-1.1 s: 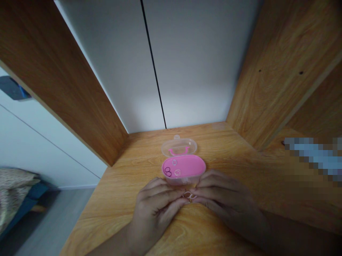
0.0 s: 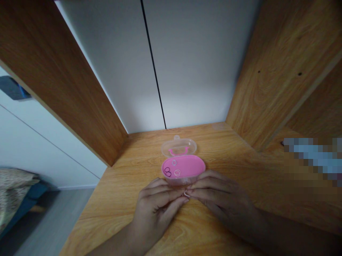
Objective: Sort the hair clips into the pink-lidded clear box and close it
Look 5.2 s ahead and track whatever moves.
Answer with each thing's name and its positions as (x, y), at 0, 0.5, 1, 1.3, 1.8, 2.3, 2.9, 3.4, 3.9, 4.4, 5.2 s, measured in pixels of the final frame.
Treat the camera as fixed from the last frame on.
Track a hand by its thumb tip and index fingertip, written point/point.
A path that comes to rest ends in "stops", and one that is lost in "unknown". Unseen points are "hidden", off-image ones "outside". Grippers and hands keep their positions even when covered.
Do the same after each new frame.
clear oval box with pink tray and handle: (183, 168) (183, 168) (183, 168) (183, 168) (183, 168) (181, 171) (177, 181) (179, 175) (180, 177) stops
small light pink hair tie: (186, 194) (186, 197) (188, 199) (188, 199) (186, 193) (177, 181) (170, 188) (172, 182) (173, 183) hidden hidden
left hand: (186, 199)/(194, 193) (187, 201)/(193, 197) (188, 203)/(194, 198) (187, 202)/(194, 199) (184, 197)/(190, 195) (173, 183)/(175, 181) (172, 181)/(173, 177) (183, 190)/(154, 157) (183, 189)/(152, 156) (184, 190)/(160, 155) (188, 199)/(171, 163)
right hand: (197, 198)/(188, 195) (196, 201)/(188, 200) (196, 202)/(191, 201) (197, 204)/(192, 203) (198, 185)/(193, 168) (191, 182)/(188, 160) (189, 196)/(185, 168) (191, 188)/(193, 157) (190, 189)/(206, 143) (191, 188)/(182, 172) (194, 187)/(183, 174)

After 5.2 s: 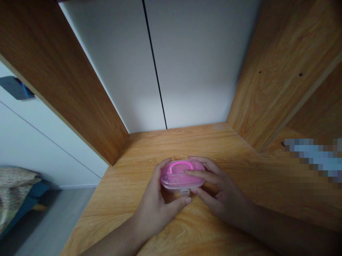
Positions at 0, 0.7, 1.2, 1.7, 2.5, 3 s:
clear oval box with pink tray and handle: (183, 176) (185, 185) (186, 186) (186, 187) (185, 180) (194, 159)
left hand: (189, 198)/(173, 162) (189, 202)/(173, 177) (191, 204)/(176, 178) (189, 202)/(176, 178) (187, 195)/(173, 166) (171, 175)/(164, 163)
right hand: (195, 186)/(184, 173) (190, 212)/(188, 185) (190, 209)/(188, 186) (189, 205)/(189, 187) (198, 198)/(188, 176) (200, 170)/(197, 154)

